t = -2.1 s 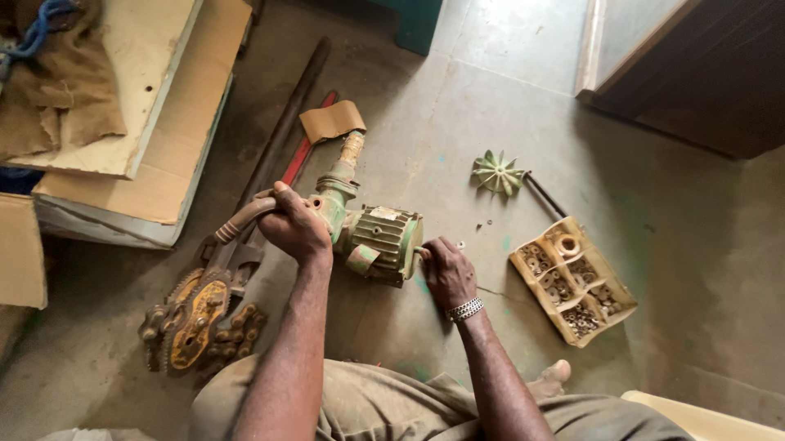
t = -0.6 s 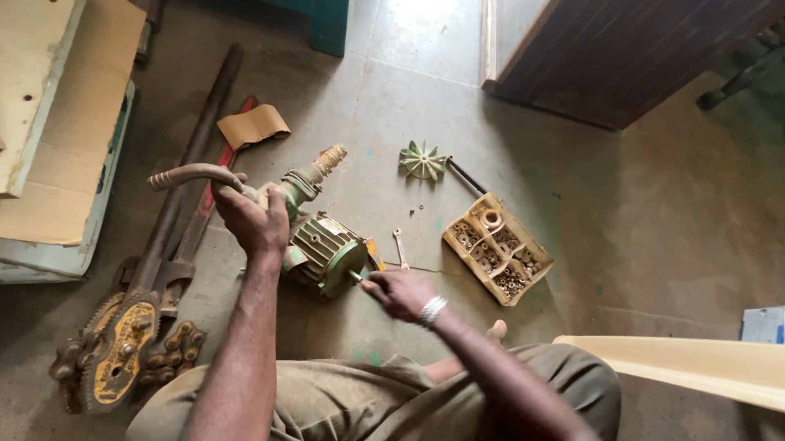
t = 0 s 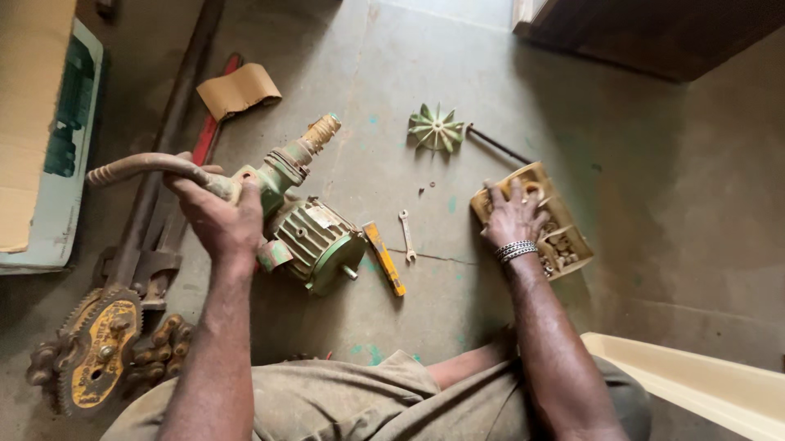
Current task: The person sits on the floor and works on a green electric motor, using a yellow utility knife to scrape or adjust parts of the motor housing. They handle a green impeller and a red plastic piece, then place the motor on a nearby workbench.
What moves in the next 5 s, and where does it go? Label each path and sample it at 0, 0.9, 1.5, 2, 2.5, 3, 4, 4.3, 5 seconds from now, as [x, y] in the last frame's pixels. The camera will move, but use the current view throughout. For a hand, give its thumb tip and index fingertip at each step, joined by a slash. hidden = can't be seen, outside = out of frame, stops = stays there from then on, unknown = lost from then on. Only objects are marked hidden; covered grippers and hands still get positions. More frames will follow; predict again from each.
green electric motor pump: [294, 228] [303, 240] [307, 233] [302, 231] [301, 246] stops
left hand: [247, 181]/[183, 156] [226, 200]/[206, 192] [246, 224]/[219, 232] [298, 298]/[280, 289] [288, 262]/[291, 261] [292, 266]/[292, 265] [296, 265]/[297, 261] [290, 267]/[267, 255] [292, 262]/[292, 269]
right hand: [487, 226]/[488, 183] [464, 150]/[464, 150] [371, 259]/[372, 250] [387, 248]/[385, 242] [366, 256]/[375, 262] [367, 258]/[375, 260] [363, 268]/[365, 266] stops

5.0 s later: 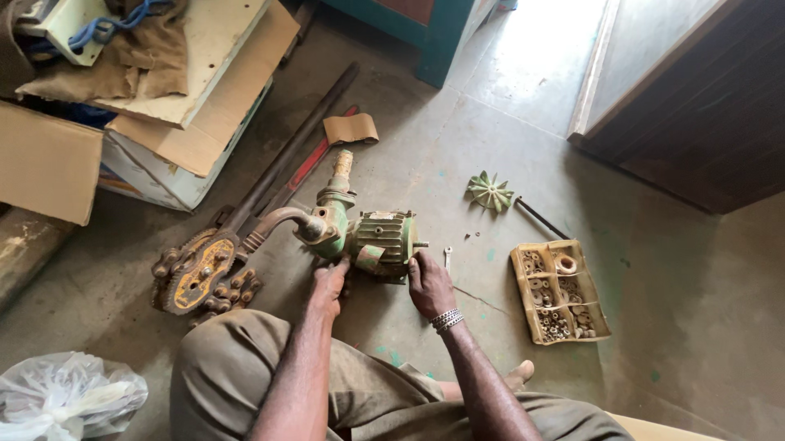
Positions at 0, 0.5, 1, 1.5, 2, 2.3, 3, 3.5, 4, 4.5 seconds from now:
green electric motor pump: [363, 239] [363, 238] [364, 237] [363, 238] [366, 237] [364, 238] [365, 235] [359, 234] [362, 232] [354, 223]
left hand: [348, 257]/[346, 264] [349, 259]/[349, 260] [349, 259]/[352, 261] [347, 259]/[349, 260] [348, 256]/[348, 258] [349, 257]/[349, 261] [345, 257]/[346, 255] [337, 255]/[332, 255] [331, 238]/[336, 240] [321, 233]/[328, 231]
right hand: [412, 259]/[414, 263] [411, 264]/[414, 262] [414, 258]/[416, 264] [412, 260]/[414, 263] [434, 295]/[433, 297] [430, 273]/[424, 268] [509, 270]/[510, 262] [530, 287]/[537, 274] [457, 292]/[460, 270] [477, 239]/[491, 218]

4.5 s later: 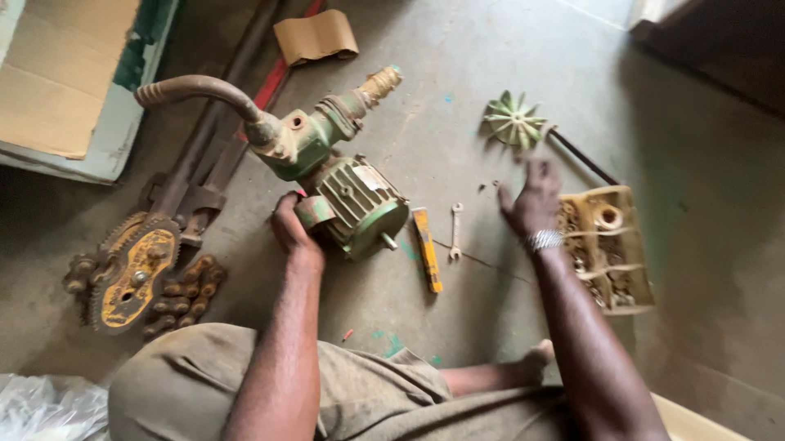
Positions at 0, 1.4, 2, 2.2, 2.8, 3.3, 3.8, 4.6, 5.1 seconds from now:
green electric motor pump: [337, 186] [333, 195] [365, 173] [370, 166] [365, 159] [370, 164] stops
green impeller fan: [514, 121] [466, 273] [430, 225] [430, 221] [418, 213] stops
yellow utility knife: [427, 250] [427, 250] [427, 250] [427, 250] hidden hidden [450, 234] [486, 259] [475, 244]
left hand: [303, 188]/[312, 184] [427, 351]/[413, 334] [374, 204]/[347, 162] [382, 204]/[353, 154] [385, 210]/[365, 161] [384, 210]/[365, 162] [388, 209]/[367, 163] [403, 236]/[364, 160] [404, 243]/[368, 162]
right hand: [503, 188]/[524, 160] [497, 301]/[504, 256] [437, 239]/[454, 213] [424, 237]/[457, 213] [421, 226]/[433, 203] [418, 220]/[430, 201] [449, 245]/[474, 239] [470, 231]/[479, 230] [450, 225]/[458, 223]

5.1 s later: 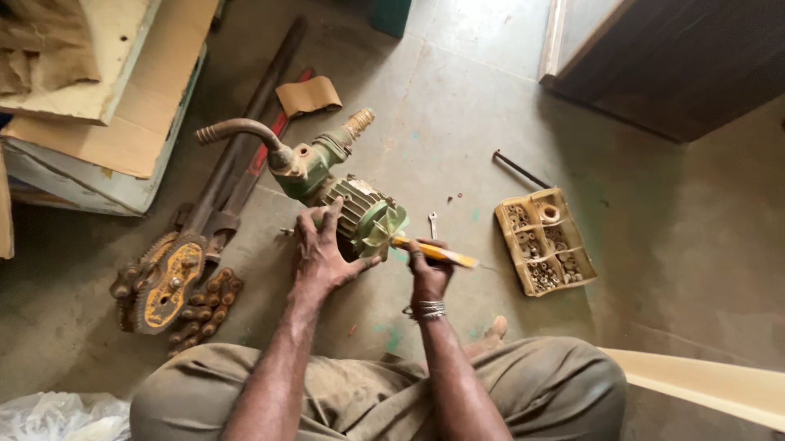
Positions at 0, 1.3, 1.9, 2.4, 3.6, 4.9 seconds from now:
green electric motor pump: [341, 202] [346, 201] [342, 205] [348, 210] [338, 206] [350, 215]
green impeller fan: [383, 229] [383, 229] [383, 229] [383, 229] [383, 236] [400, 246]
yellow utility knife: [434, 251] [439, 253] [446, 258] [482, 303] stops
left hand: [378, 263]/[341, 197] [377, 262]/[339, 198] [371, 258]/[330, 198] [330, 236]/[293, 202] [352, 253]/[324, 209] [309, 193]/[299, 168]
right hand: [416, 246]/[422, 244] [419, 238]/[428, 231] [432, 277]/[441, 272] [414, 283]/[423, 229] [377, 237]/[387, 250] [396, 264]/[412, 223]

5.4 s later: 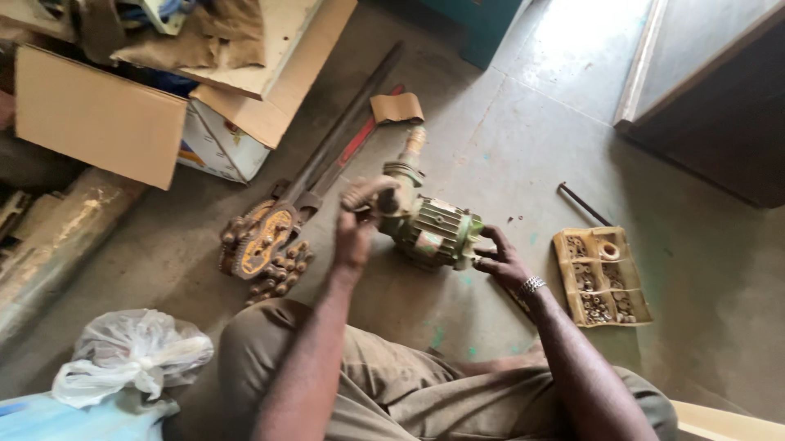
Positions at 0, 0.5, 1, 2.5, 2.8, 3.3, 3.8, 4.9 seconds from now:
green electric motor pump: [423, 223] [404, 226] [403, 222] [402, 211] [402, 211] [411, 220] [434, 235] [420, 236]
green impeller fan: [469, 241] [453, 241] [452, 242] [459, 266] stops
red-handled T wrench: hidden hidden [353, 241] [457, 239] [463, 223] [473, 225] [484, 232] [447, 224]
left hand: [382, 209]/[373, 184] [320, 203]/[325, 193] [356, 240]/[354, 236] [443, 239]/[439, 247] [390, 209]/[388, 211] [387, 200]/[364, 177] [421, 247]/[395, 214] [430, 261]/[415, 214]
right hand: [477, 265]/[477, 232] [452, 264]/[461, 230] [445, 262]/[462, 227] [462, 236]/[454, 236] [465, 230]/[463, 226] [476, 228]/[471, 227] [493, 232]/[488, 242] [455, 235]/[446, 205]

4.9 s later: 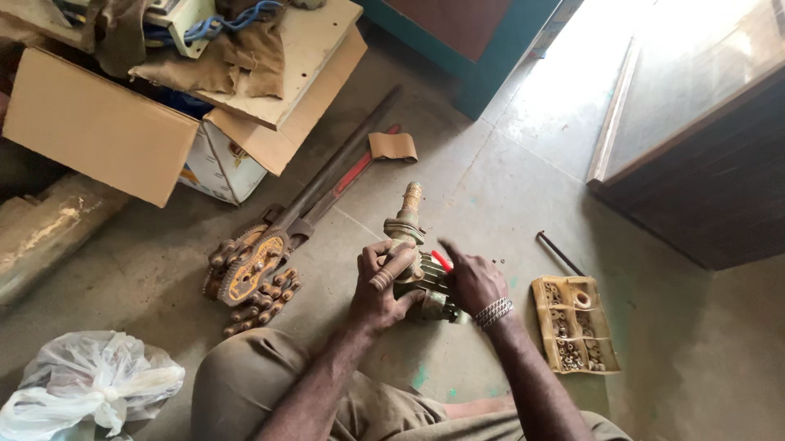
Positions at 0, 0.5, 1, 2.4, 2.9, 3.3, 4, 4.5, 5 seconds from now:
green impeller fan: [454, 309] [454, 309] [454, 309] [454, 309] [454, 309] [460, 290] [479, 278] stops
red-handled T wrench: [442, 262] [444, 259] [442, 276] [442, 269] [445, 283] [443, 265] [458, 263] [454, 276] [442, 276]
right hand: [447, 273]/[440, 244] [445, 270]/[438, 256] [448, 276]/[442, 268] [445, 282]/[441, 248] [451, 264]/[457, 233] [480, 277]/[468, 259] [471, 295]/[485, 246] [479, 299]/[483, 249] [479, 293]/[486, 253]

